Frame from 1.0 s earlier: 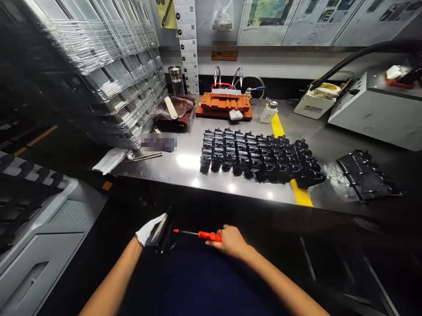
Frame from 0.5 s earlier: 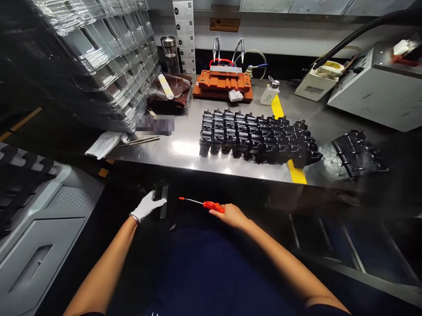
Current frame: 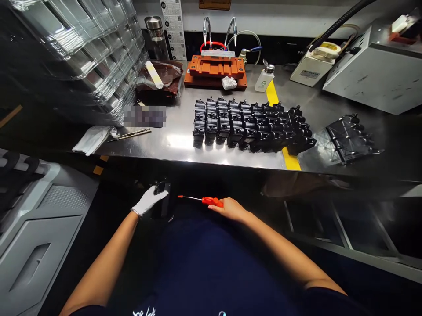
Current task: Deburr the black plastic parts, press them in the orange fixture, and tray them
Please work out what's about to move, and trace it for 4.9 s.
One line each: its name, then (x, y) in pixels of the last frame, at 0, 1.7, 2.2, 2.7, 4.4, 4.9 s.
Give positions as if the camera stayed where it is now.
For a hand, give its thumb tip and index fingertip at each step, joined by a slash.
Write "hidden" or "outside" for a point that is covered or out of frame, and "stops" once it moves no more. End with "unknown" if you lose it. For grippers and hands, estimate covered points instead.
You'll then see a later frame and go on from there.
red air blow gun: (212, 202) (224, 194) (241, 183) (268, 168) (24, 151) (46, 138)
black plastic part: (162, 199) hidden (186, 122) stops
right hand: (207, 206)/(218, 212) (222, 199)/(226, 202) (237, 191)/(238, 193) (256, 172)/(251, 174) (145, 176)/(147, 182) (135, 141)/(139, 147)

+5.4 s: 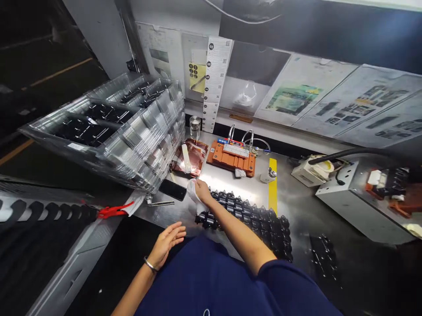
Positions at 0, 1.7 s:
glass bottle with steel lid: (195, 129) (186, 175)
left hand: (176, 226)/(182, 222) (191, 182)/(172, 167)
right hand: (191, 181)/(190, 189) (173, 184)/(174, 154)

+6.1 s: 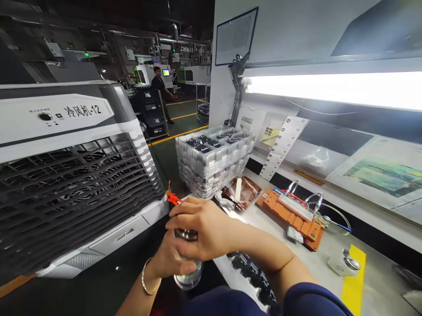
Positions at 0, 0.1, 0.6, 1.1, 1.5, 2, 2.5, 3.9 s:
glass bottle with steel lid: (187, 256) (194, 237) (247, 235) (266, 188) (259, 164) (260, 168) stops
left hand: (195, 259)/(196, 223) (207, 243)/(198, 209) (248, 241)/(249, 209) (269, 200)/(261, 185) (267, 169)/(256, 161) (263, 176)/(255, 168) (241, 226)/(237, 220) (247, 190)/(242, 189)
right hand: (170, 244)/(167, 230) (177, 232)/(181, 213) (253, 222)/(237, 214) (270, 188)/(271, 180) (346, 313)/(347, 314) outside outside (272, 202)/(271, 201)

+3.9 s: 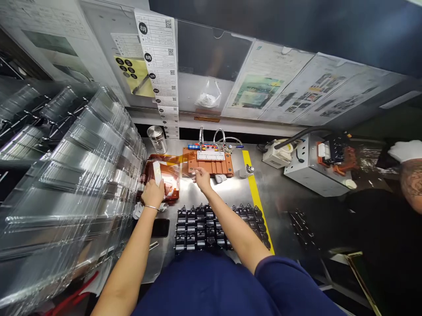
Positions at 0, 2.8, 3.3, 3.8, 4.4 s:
amber film strip: (181, 161) hidden hidden (346, 270) (268, 204)
right hand: (194, 171)/(192, 170) outside outside (345, 281)/(332, 275) (285, 208)/(278, 207)

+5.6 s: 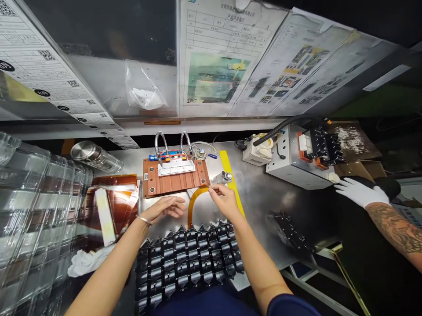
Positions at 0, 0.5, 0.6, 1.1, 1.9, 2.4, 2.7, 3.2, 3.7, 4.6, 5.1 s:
amber film strip: (194, 197) (187, 185) (197, 195) (206, 217) (181, 181) (178, 185) (179, 179) (178, 172) stops
left hand: (179, 197)/(185, 205) (175, 179)/(178, 178) (190, 174)/(191, 173) (216, 159)/(218, 163) (167, 179)/(165, 182) (172, 181)/(176, 179) (169, 183)/(168, 184) (166, 173)/(159, 180) (166, 170)/(157, 178) (165, 172)/(157, 177) (159, 183)/(156, 184)
right hand: (210, 190)/(207, 191) (206, 187)/(203, 188) (210, 194)/(208, 198) (215, 206)/(212, 211) (198, 177)/(199, 178) (185, 187)/(186, 188) (195, 173)/(197, 173) (195, 172)/(195, 175) (195, 171)/(196, 174) (193, 170)/(197, 173) (221, 201)/(224, 197)

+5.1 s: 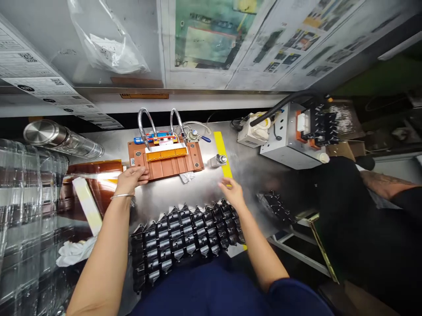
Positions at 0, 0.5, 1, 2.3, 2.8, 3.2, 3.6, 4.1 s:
black plastic part: (239, 224) (243, 208) (165, 170) (173, 192) (150, 239) (150, 252) (173, 247) (177, 246)
small white wiping cloth: (187, 177) (187, 177) hidden hidden (188, 184) (183, 184) (226, 157) (227, 158)
left hand: (148, 169)/(146, 170) (139, 194)/(138, 191) (162, 174)/(163, 169) (160, 201)/(149, 191) (150, 253)/(135, 249) (140, 275)/(137, 259) (162, 268)/(156, 242) (167, 267)/(163, 241)
right hand: (217, 185)/(220, 180) (241, 212)/(242, 205) (177, 173)/(172, 168) (193, 187)/(191, 172) (177, 211)/(176, 204) (189, 191)/(190, 179) (227, 166)/(229, 156) (227, 169)/(230, 159)

